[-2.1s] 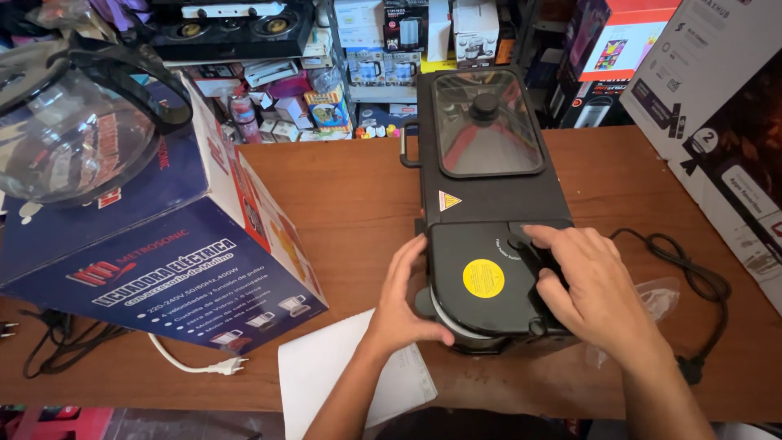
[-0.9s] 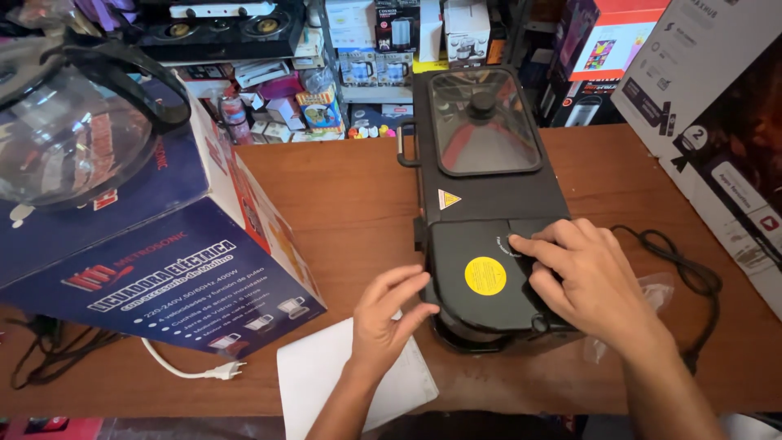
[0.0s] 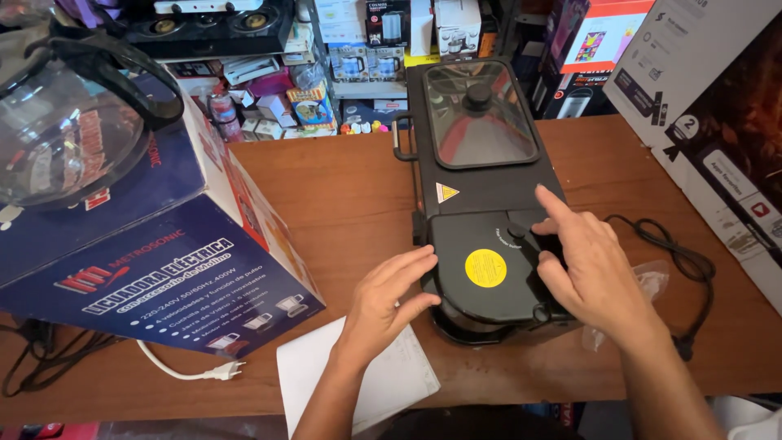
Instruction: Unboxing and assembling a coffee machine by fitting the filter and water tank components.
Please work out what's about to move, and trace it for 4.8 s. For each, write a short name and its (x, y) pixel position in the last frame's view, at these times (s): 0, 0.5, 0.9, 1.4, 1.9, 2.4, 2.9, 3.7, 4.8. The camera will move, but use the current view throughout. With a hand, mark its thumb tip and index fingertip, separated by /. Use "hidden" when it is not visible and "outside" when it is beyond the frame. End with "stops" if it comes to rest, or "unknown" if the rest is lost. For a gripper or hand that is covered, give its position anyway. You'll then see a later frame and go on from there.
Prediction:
swing-out filter holder with white mesh filter: (455, 317) (458, 319) (458, 318) (459, 320) (470, 335) (499, 372) (522, 375) (534, 387) (544, 387)
left hand: (438, 299)/(434, 260) (435, 309)/(433, 275) (437, 308)/(434, 274) (438, 331)/(425, 310) (455, 411)/(444, 379) outside outside (473, 382)/(472, 367) (457, 231)/(497, 225)
right hand: (548, 259)/(540, 193) (549, 258)/(531, 239) (542, 259)/(527, 246) (547, 261)/(540, 235) (547, 257)/(540, 232) (545, 254)/(533, 220) (550, 250)/(545, 220) (565, 258)/(555, 231) (565, 261)/(549, 235)

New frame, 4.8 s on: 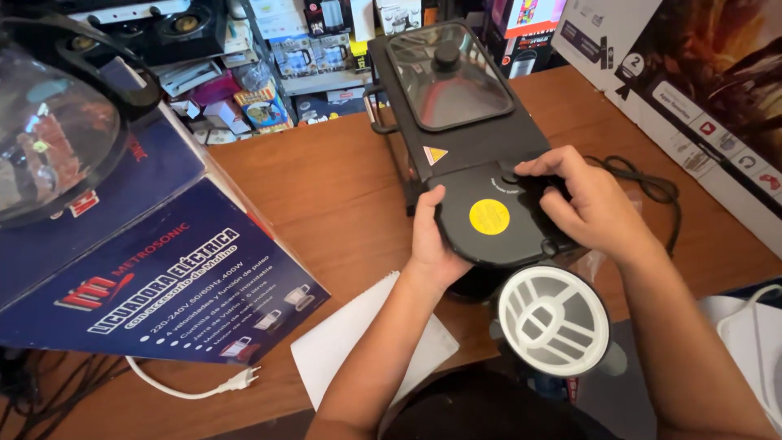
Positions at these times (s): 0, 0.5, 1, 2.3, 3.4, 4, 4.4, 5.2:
swing-out filter holder with white mesh filter: (552, 320) (552, 320) (552, 320) (552, 320) (552, 320) (548, 317) (493, 293) (465, 270)
left hand: (445, 187)/(480, 176) (462, 185)/(469, 188) (467, 179)/(470, 184) (458, 171)/(473, 174) (417, 179)/(481, 163) (550, 360)/(583, 355) (438, 307)/(449, 283) (447, 251)/(402, 226)

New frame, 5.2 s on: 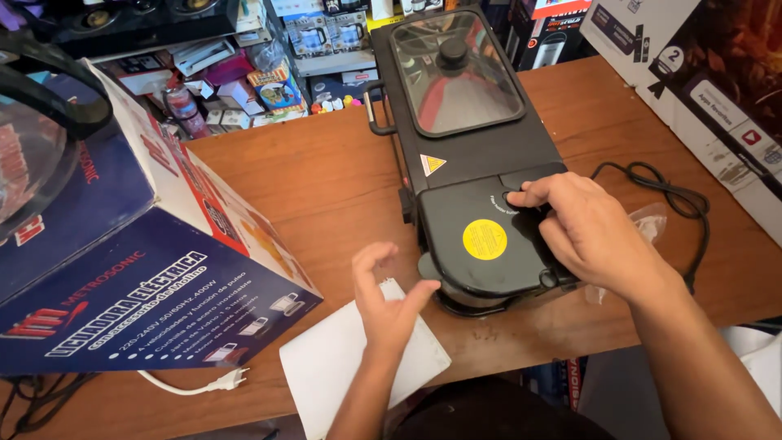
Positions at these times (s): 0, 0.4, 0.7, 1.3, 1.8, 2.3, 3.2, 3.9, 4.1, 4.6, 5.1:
swing-out filter holder with white mesh filter: (457, 295) (457, 296) (457, 297) (459, 297) (459, 300) (460, 302) (478, 305) (450, 290) (450, 294) (451, 294) (472, 264)
left hand: (436, 279)/(390, 249) (437, 277)/(408, 221) (439, 283)/(441, 197) (432, 278)/(441, 203) (429, 292)/(442, 202) (439, 295)/(443, 202) (475, 324)/(464, 274) (476, 303)/(430, 225) (479, 305)/(432, 226) (468, 291)/(431, 230) (395, 237)/(412, 234)
right hand: (555, 219)/(531, 204) (554, 222)/(532, 207) (553, 223)/(532, 208) (554, 228)/(530, 204) (554, 227)/(531, 201) (552, 229)/(527, 207) (549, 224)/(521, 206) (548, 212)/(530, 179) (550, 211)/(530, 178) (551, 210)/(531, 179) (567, 198)/(562, 180)

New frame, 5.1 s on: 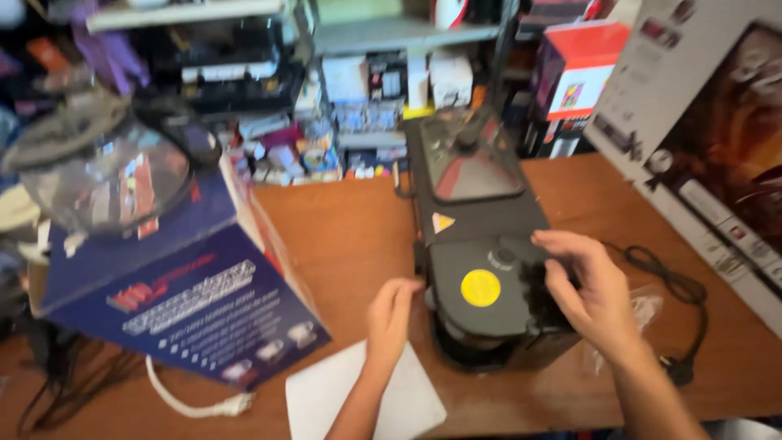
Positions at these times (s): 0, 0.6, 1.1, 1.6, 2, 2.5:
left hand: (406, 287)/(422, 287) (405, 257)/(409, 253) (578, 380)/(551, 273) (577, 369)/(571, 356) (438, 200)/(433, 186) (437, 184)/(418, 159)
right hand: (553, 265)/(549, 249) (649, 334)/(629, 373) (617, 353)/(607, 377) (621, 344)/(590, 349) (571, 340)/(555, 355) (540, 361)/(546, 348)

